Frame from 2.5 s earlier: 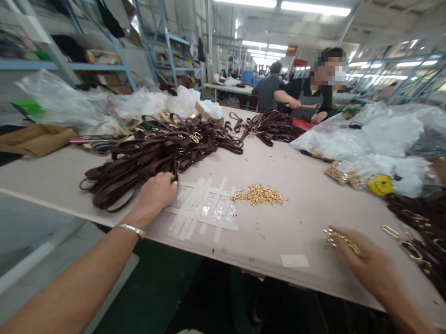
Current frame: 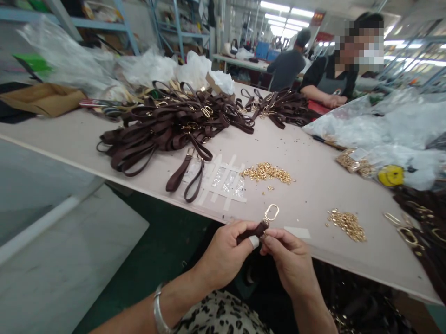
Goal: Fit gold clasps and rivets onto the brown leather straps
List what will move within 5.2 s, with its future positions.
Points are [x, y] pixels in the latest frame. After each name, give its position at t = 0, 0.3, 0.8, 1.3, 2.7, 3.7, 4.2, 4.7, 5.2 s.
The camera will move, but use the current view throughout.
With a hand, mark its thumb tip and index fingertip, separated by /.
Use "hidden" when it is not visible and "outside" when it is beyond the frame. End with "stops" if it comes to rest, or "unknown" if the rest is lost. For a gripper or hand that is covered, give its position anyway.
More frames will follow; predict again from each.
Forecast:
brown leather strap with gold clasp: [252, 234] [256, 236] [265, 244] [258, 234] [256, 231] [261, 240] [284, 251] hidden hidden
brown leather strap with gold clasp: [194, 183] [194, 183] [194, 183] [194, 183] [194, 183] [194, 183] [194, 183] [194, 183] [207, 176]
right hand: [266, 238]/[264, 236] [263, 240]/[263, 239] [271, 241]/[276, 244] [330, 225]/[325, 223] [270, 236]/[269, 232] [261, 248]/[267, 229] [313, 244]/[300, 242] unknown

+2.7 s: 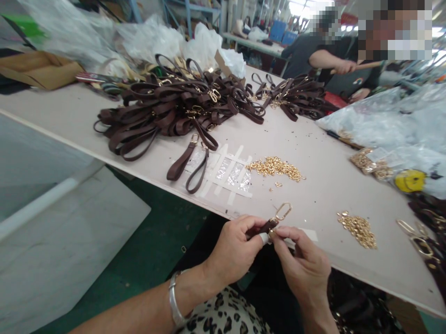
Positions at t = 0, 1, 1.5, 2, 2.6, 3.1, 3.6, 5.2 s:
brown leather strap with gold clasp: [262, 230] [266, 240] [290, 254] hidden hidden hidden hidden hidden
brown leather strap with gold clasp: [198, 173] [198, 173] [198, 173] [198, 173] [212, 166] [226, 214] [249, 223] hidden
right hand: [276, 237]/[276, 233] [266, 249]/[273, 228] [324, 250]/[308, 245] unknown

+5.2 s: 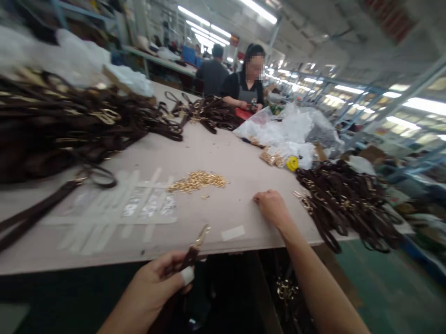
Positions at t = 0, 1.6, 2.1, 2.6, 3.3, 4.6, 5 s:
brown leather strap with gold clasp: hidden [187, 267] [216, 256] hidden hidden hidden hidden
brown leather strap with gold clasp: [35, 213] [35, 213] [35, 213] [39, 213] [44, 213] [160, 260] [167, 267]
right hand: [260, 201]/[256, 201] [189, 274]/[190, 259] [236, 238]/[232, 240] [350, 172]/[341, 184] [210, 202]/[203, 200] [176, 256]/[175, 252] [174, 268]/[179, 260]

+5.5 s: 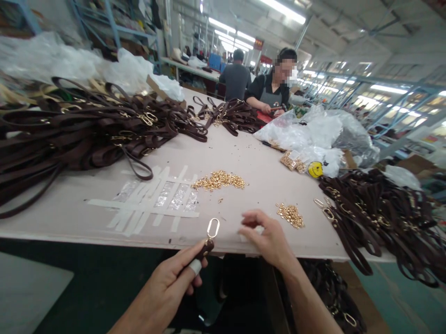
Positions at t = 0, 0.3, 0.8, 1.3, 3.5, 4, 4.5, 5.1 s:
brown leather strap with gold clasp: [197, 260] [189, 260] [185, 267] [196, 250] hidden hidden hidden hidden
brown leather strap with gold clasp: [137, 165] [137, 165] [137, 165] [137, 165] [140, 168] hidden hidden [195, 251]
left hand: [201, 259]/[209, 240] [193, 250]/[201, 253] [205, 259]/[203, 248] [207, 253]/[209, 242] [143, 171]/[140, 162] unknown
right hand: [243, 228]/[243, 218] [281, 204]/[276, 200] [276, 203]/[273, 199] [210, 248]/[213, 243] [295, 196]/[294, 191] [223, 201]/[216, 200] [221, 205]/[215, 206] [207, 244]/[208, 240]

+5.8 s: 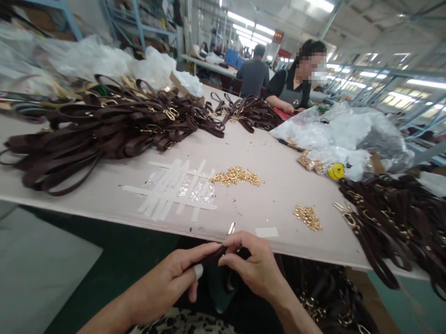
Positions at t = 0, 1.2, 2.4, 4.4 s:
brown leather strap with gold clasp: [208, 259] [208, 270] [215, 248] hidden
left hand: [199, 268]/[217, 246] [224, 257]/[228, 242] [222, 252]/[231, 241] [138, 158]/[131, 147]
right hand: [220, 260]/[222, 251] [296, 211]/[289, 205] [231, 250]/[230, 246] [348, 196]/[345, 194]

